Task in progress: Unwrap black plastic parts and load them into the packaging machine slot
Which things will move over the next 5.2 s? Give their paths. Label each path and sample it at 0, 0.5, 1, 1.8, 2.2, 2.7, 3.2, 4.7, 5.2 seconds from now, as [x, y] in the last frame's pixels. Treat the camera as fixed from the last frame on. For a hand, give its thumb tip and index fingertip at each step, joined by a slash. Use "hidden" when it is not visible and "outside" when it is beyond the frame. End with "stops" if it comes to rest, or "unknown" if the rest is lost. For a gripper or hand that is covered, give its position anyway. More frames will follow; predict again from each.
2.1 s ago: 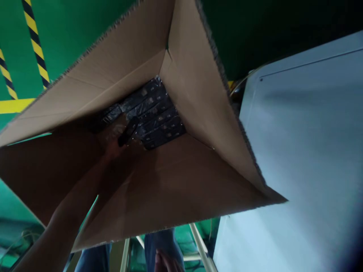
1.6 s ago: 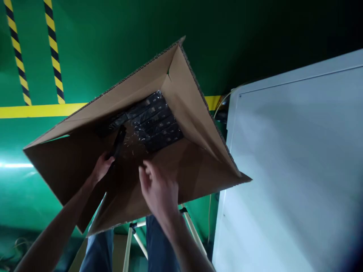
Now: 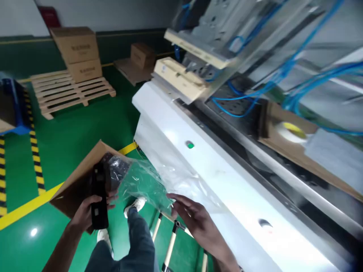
black plastic part: [99, 196] [160, 156] [207, 133] [197, 136] [193, 134] [211, 137] [221, 145] [182, 77] [186, 81]
clear plastic bag: [145, 184] [224, 179] [259, 178] [240, 165] [235, 165] [257, 169] [245, 169] stops
left hand: [100, 197]/[106, 195] [182, 171]/[174, 163] [229, 152]/[217, 147] [211, 147]/[205, 147] [208, 145]/[203, 145] [210, 137]/[207, 133] [207, 150]/[209, 137] unknown
right hand: [175, 200]/[164, 194] [297, 220]/[263, 201] [337, 247]/[299, 227] [248, 175]/[259, 173] [234, 179]/[255, 171] [276, 179]/[276, 174] [230, 133]/[220, 133] [185, 75]/[187, 67] [184, 82]/[187, 76]

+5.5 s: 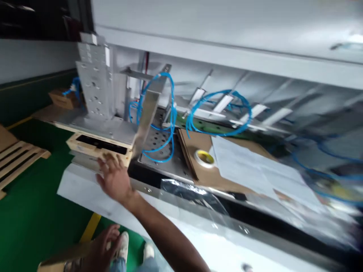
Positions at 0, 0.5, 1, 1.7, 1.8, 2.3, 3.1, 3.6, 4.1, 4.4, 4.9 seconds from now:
clear plastic bag: [193, 201] [193, 201] [193, 201] [193, 201] [193, 201] [206, 231] [205, 236] stops
left hand: [118, 233]/[119, 228] [140, 253]/[147, 239] [141, 254]/[137, 234] [147, 233]/[135, 218] [147, 214]/[137, 205] [154, 192]/[148, 195] [161, 204]/[150, 194] [194, 226]/[198, 215] [193, 226]/[198, 215] [193, 225]/[198, 216] [194, 227]/[200, 219]
right hand: [97, 177]/[97, 160] outside outside outside outside [239, 271]/[221, 266] [198, 248]/[186, 254] [195, 254]/[184, 264] [197, 266]/[185, 254] [202, 251]/[191, 262] [210, 271]/[194, 267]

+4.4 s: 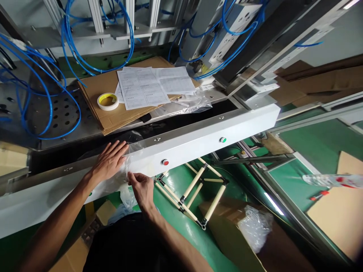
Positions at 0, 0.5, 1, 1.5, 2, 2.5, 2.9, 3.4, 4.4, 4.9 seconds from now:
clear plastic bag: [118, 162] [118, 163] [120, 161] [121, 157] [124, 153] [127, 152] [126, 153] [130, 155] [124, 158] [126, 155]
left hand: [124, 156]/[129, 146] [125, 157]/[130, 147] [125, 156]/[130, 145] [120, 154]/[126, 143] [138, 139]/[138, 130] [140, 134]/[141, 134] [141, 142]/[144, 133] [110, 161]/[108, 150] [95, 177]/[92, 159] [97, 175]/[91, 157]
right hand: [129, 169]/[127, 180] [135, 177]/[132, 180] [141, 176]/[135, 176] [156, 159]/[150, 162] [156, 164]/[149, 162] [162, 175]/[154, 173] [162, 170]/[155, 169] [161, 169]/[165, 160] [144, 165]/[143, 143] [144, 163]/[143, 143]

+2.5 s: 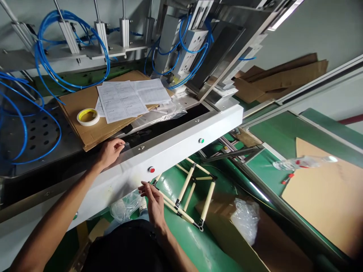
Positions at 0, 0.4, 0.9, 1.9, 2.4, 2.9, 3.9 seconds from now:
left hand: [123, 144]/[124, 144] [124, 152]/[126, 143] [95, 175]/[92, 164] [80, 195]/[76, 175] [82, 192]/[74, 174] [84, 190]/[68, 171] [93, 268]/[92, 256]
right hand: [146, 182]/[140, 181] [147, 177]/[141, 176] [144, 176]/[147, 167] [130, 174]/[127, 152] [130, 172]/[127, 153] [126, 171]/[123, 154] [128, 222]/[123, 230]

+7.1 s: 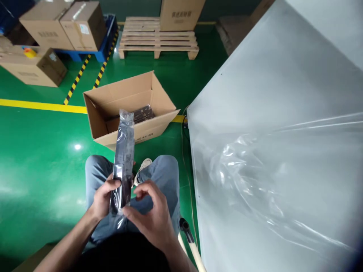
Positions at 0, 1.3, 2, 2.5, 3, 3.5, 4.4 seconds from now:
black plastic part in clear wrap: [123, 165] [147, 180] [153, 180] [155, 181] [130, 181] [130, 206] [132, 220]
left hand: [120, 181]/[129, 175] [138, 209]/[135, 185] [135, 190]/[139, 184] [114, 180]/[117, 174] [119, 175]/[115, 165] [125, 184]/[121, 186] [130, 202]/[137, 186]
right hand: [125, 201]/[134, 193] [167, 173]/[168, 165] [161, 173]/[168, 163] [175, 174]/[181, 169] [161, 185]/[163, 177] [138, 203]/[134, 197] [134, 189]/[133, 180]

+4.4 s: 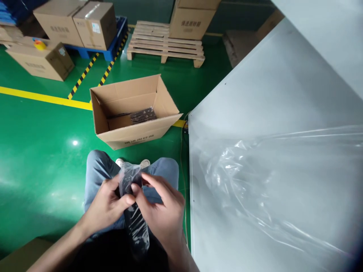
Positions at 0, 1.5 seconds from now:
black plastic part in clear wrap: [134, 212] [128, 194]
left hand: [134, 194]/[139, 181] [139, 183]/[142, 184]
right hand: [138, 183]/[138, 174] [158, 169]/[156, 173]

